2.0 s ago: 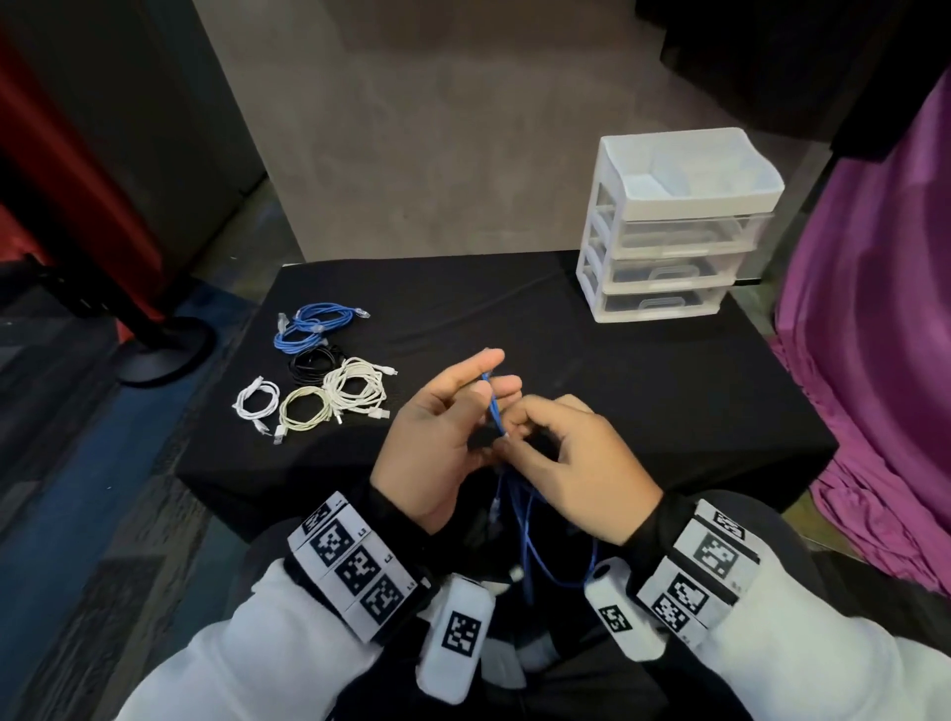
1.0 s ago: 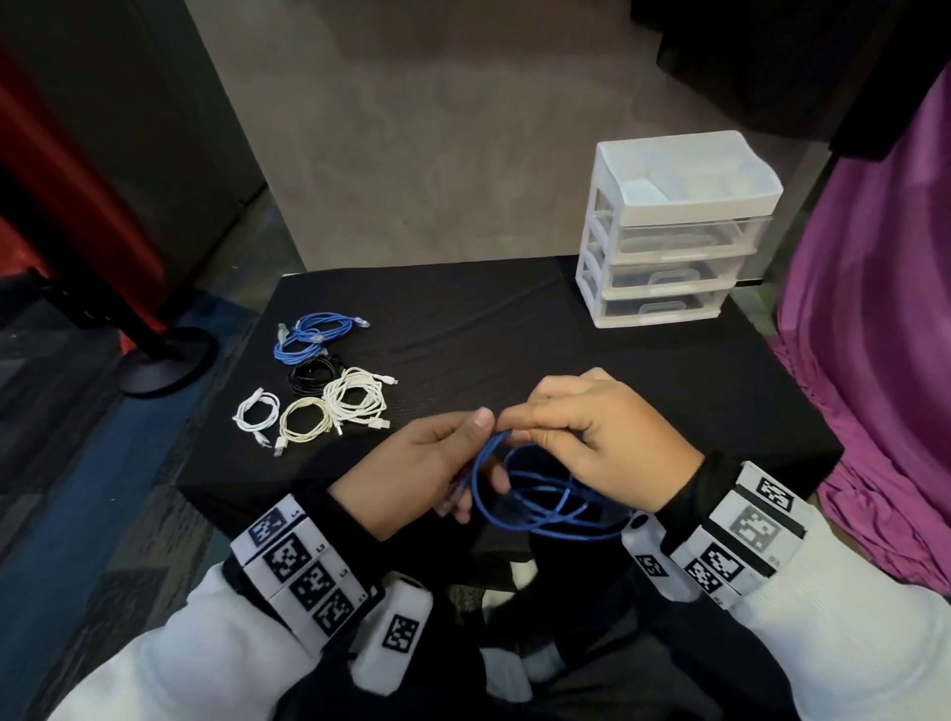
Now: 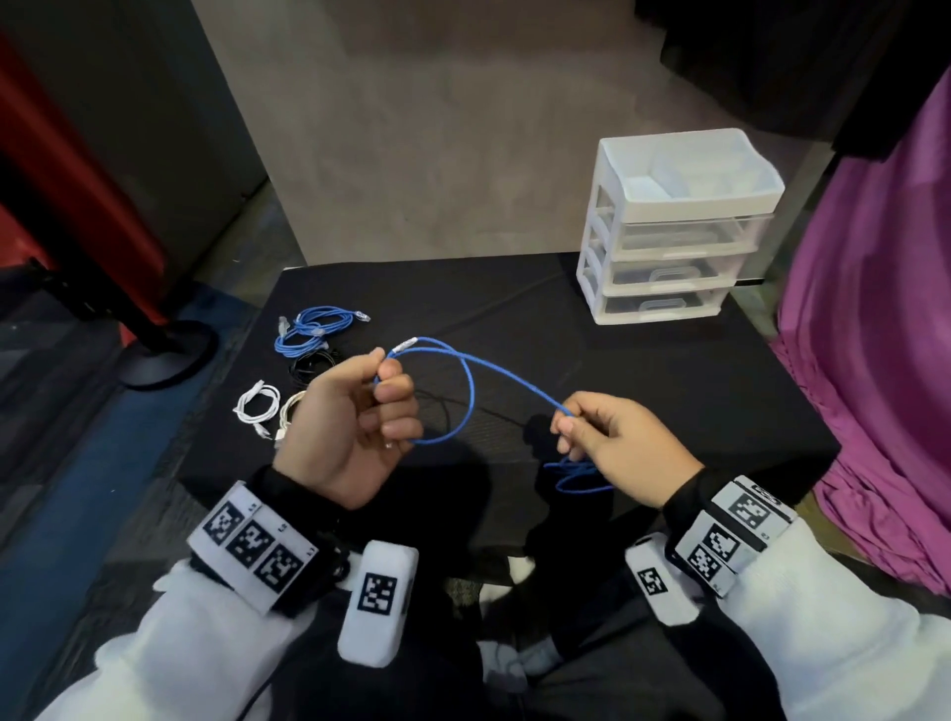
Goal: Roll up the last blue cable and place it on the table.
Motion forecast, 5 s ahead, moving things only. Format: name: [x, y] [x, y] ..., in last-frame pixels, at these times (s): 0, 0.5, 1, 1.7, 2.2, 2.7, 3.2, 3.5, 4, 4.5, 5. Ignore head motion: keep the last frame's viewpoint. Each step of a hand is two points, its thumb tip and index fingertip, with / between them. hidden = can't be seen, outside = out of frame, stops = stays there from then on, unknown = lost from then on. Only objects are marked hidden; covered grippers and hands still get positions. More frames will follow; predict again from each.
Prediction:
blue cable: [468, 387] [517, 417] [520, 401] [501, 414] [510, 373] [458, 422] [454, 423] [509, 419] [508, 414] [503, 418] [504, 428]
left hand: [390, 355]/[384, 374] [455, 415]/[451, 424] [483, 412]/[490, 428] [433, 370]/[434, 409] [319, 342]/[337, 363] [178, 339]/[206, 347] [361, 339]/[380, 363] [443, 342]/[467, 376] [447, 380]/[474, 412] [447, 374]/[473, 396] [420, 371]/[442, 391]
right hand: [562, 421]/[560, 438] [541, 403]/[526, 400] [544, 389]/[522, 381] [587, 379]/[575, 376] [655, 394]/[643, 385] [776, 368]/[763, 356] [597, 445]/[586, 427] [514, 407]/[509, 407] [553, 401]/[530, 392] [548, 414]/[529, 415] [591, 358]/[581, 392]

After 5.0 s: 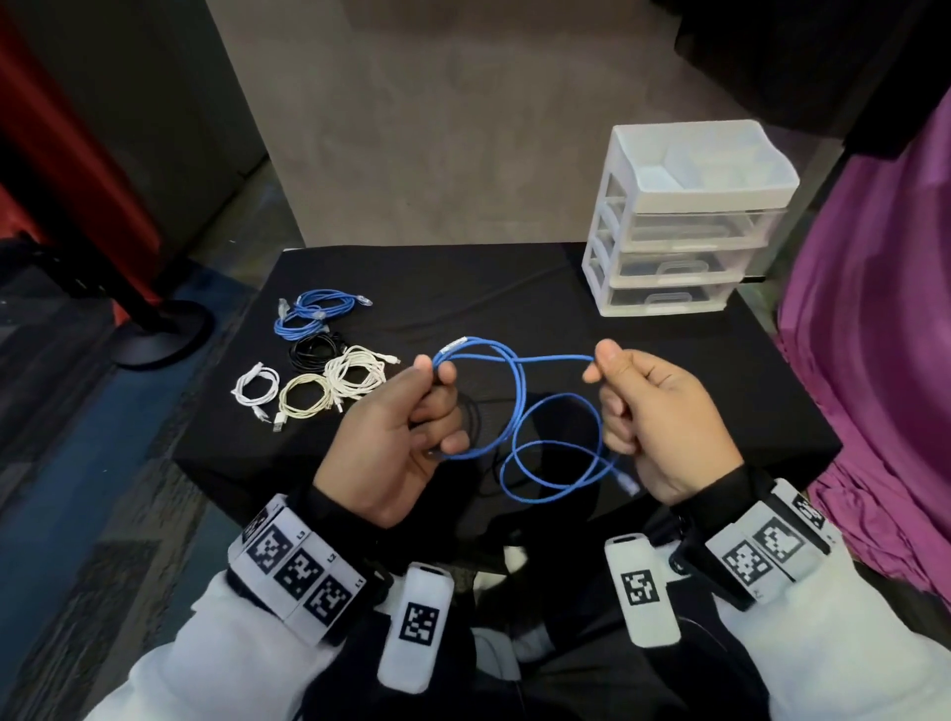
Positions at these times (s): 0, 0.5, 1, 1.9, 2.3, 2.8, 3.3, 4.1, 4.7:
blue cable: [513, 416] [521, 386] [489, 403] [396, 405] [428, 409] [474, 469] [428, 392] [484, 396] [508, 455]
left hand: [429, 355]/[452, 376] [474, 393]/[494, 411] [428, 370]/[446, 386] [330, 355]/[354, 380] [377, 354]/[389, 376] [465, 400]/[465, 435] [359, 341]/[387, 361] [414, 388]/[438, 399] [470, 381]/[490, 378]
right hand: [602, 348]/[592, 382] [600, 325]/[560, 342] [549, 382]/[542, 397] [666, 380]/[657, 397] [518, 529]/[531, 529] [527, 414]/[534, 432] [533, 479]/[544, 498] [515, 432]/[492, 433] [531, 385]/[537, 418]

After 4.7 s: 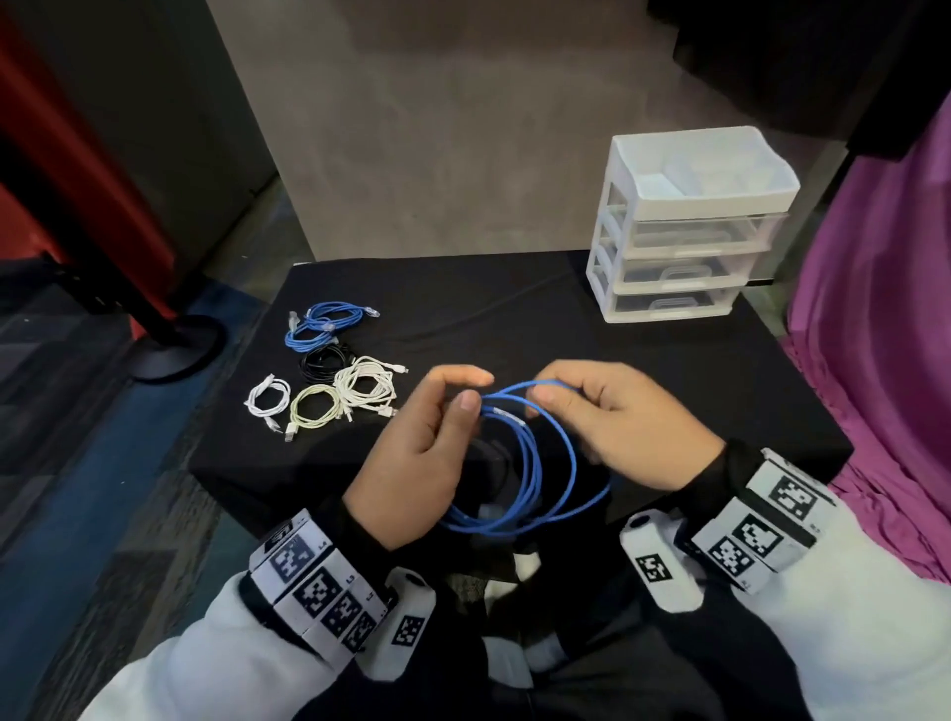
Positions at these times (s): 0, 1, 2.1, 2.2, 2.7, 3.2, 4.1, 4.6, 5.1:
blue cable: [513, 461] [410, 401] [440, 399] [401, 398] [456, 400] [486, 383] [514, 500] [486, 453] [494, 450]
left hand: [474, 389]/[493, 386] [369, 354]/[378, 378] [391, 361]/[407, 378] [349, 352]/[365, 373] [405, 372]/[425, 387] [429, 371]/[454, 382] [500, 432]/[497, 417] [453, 403]/[474, 403] [457, 390]/[480, 404]
right hand: [534, 392]/[541, 425] [570, 439]/[568, 446] [511, 473]/[526, 483] [549, 459]/[560, 481] [534, 392]/[536, 405] [473, 442]/[472, 422] [523, 390]/[519, 391] [514, 431]/[507, 436] [519, 429]/[517, 411]

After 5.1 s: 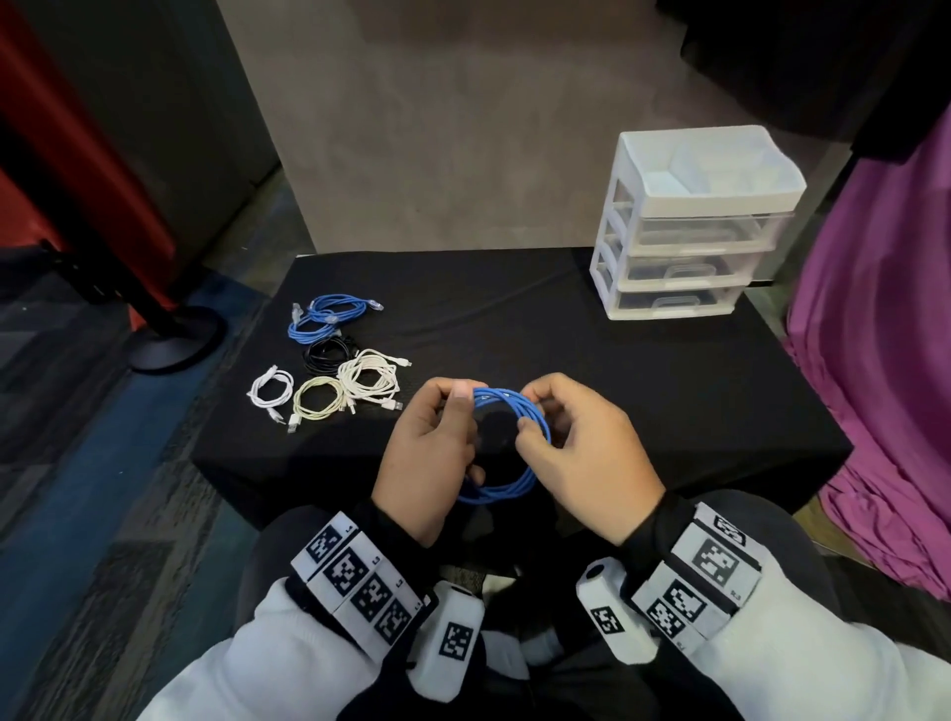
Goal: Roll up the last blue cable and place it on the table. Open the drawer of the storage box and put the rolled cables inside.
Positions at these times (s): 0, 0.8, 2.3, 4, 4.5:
blue cable: [501, 443] [493, 370] [378, 301] [378, 301] hidden
left hand: [465, 384]/[487, 397] [451, 358]/[469, 360] [527, 223]/[527, 219] unknown
right hand: [525, 423]/[524, 405] [507, 366]/[500, 315] [689, 305]/[680, 308] unknown

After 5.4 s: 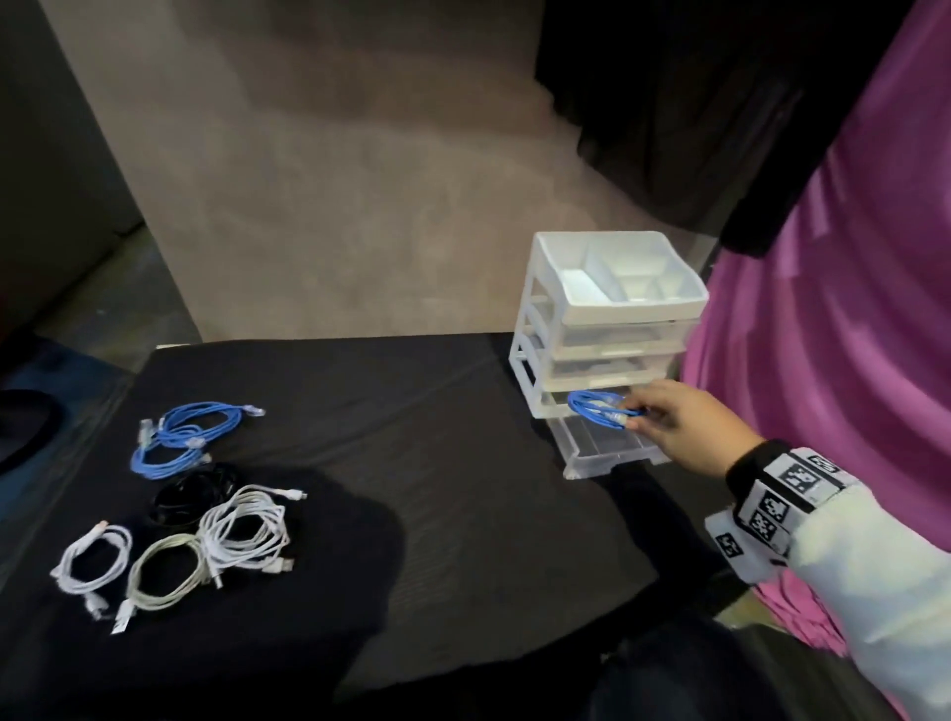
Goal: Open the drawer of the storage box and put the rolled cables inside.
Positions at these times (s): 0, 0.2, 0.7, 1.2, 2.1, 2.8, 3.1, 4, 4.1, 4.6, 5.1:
blue cable: [201, 422] [201, 422] [201, 422] [201, 422] hidden hidden [654, 402] stops

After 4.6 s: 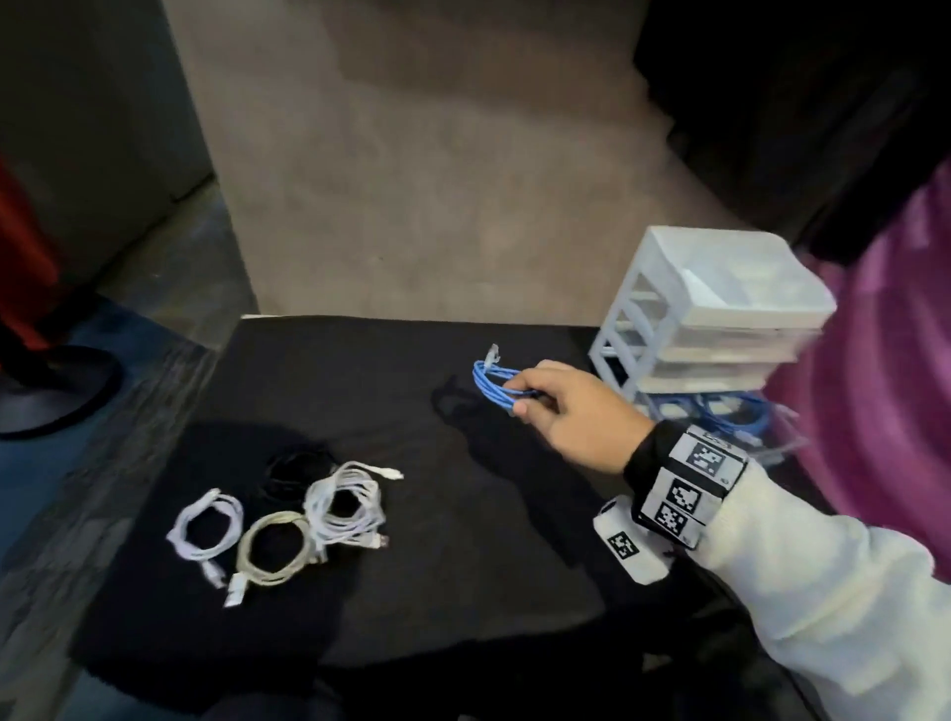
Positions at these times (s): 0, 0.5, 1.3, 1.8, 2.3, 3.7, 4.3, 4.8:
clear plastic drawer: [736, 431] [736, 431] [736, 431] [728, 452] [697, 407] [680, 408] stops

